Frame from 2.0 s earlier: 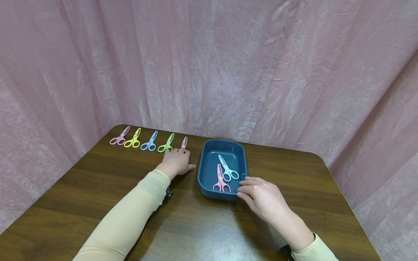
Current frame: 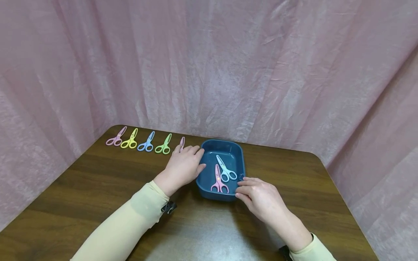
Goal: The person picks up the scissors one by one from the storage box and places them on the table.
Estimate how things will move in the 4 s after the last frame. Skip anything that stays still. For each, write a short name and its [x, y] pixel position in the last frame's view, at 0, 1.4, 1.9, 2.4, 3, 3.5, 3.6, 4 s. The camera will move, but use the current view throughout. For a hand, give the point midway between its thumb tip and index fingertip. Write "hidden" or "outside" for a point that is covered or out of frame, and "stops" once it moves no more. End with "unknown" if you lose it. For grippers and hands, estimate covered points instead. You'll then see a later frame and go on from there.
pink scissors: [219, 181] [219, 181] [222, 184] [221, 183] [220, 180] [219, 173] stops
left hand: [202, 157] [225, 179] [226, 185] [226, 186] [223, 185] stops

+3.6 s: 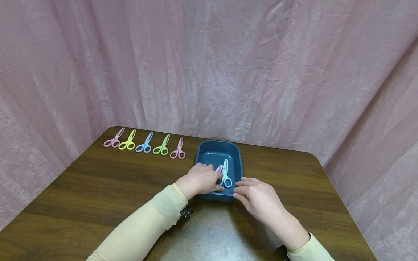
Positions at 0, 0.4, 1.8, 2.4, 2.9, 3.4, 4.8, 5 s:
light blue scissors: [225, 175] [225, 176] [224, 179] [219, 174] [222, 172] [219, 170] [219, 166] [219, 166]
pink scissors: [218, 171] [220, 171] [219, 176] [214, 186] hidden hidden [208, 186] [208, 186]
left hand: [219, 186] [219, 183] [215, 188] [215, 178] [225, 185] [221, 182] [217, 173] [216, 172]

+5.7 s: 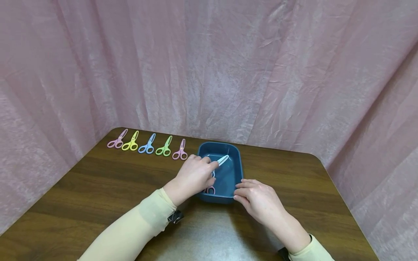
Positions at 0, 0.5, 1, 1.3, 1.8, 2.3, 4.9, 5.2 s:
light blue scissors: [217, 164] [212, 164] [205, 162] [200, 162] [193, 162] [188, 163] [185, 173] [185, 172]
left hand: [214, 172] [209, 173] [202, 171] [198, 170] [190, 170] [186, 170] [180, 185] [180, 185]

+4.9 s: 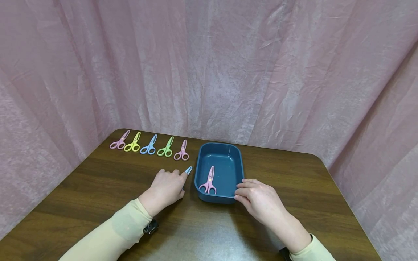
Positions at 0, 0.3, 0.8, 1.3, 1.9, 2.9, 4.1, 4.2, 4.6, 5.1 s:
light blue scissors: [186, 173] [186, 173] [186, 172] [186, 172] [185, 174] [183, 177] [176, 176] [175, 176] [167, 174] [155, 172]
left hand: [181, 185] [181, 185] [181, 184] [181, 185] [185, 185] [181, 193] [174, 192] [173, 191] [165, 190] [154, 187]

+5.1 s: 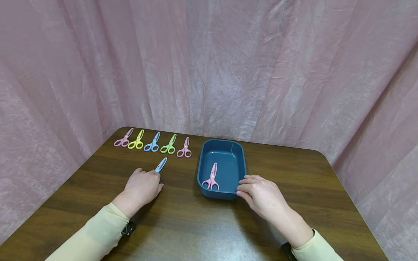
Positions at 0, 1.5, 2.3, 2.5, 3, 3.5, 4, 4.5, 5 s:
light blue scissors: [158, 169] [117, 163] [112, 160] [112, 160] [112, 161] [110, 164] stops
left hand: [158, 184] [119, 178] [114, 174] [114, 173] [115, 171] [127, 163] [147, 159] [170, 157] [186, 158]

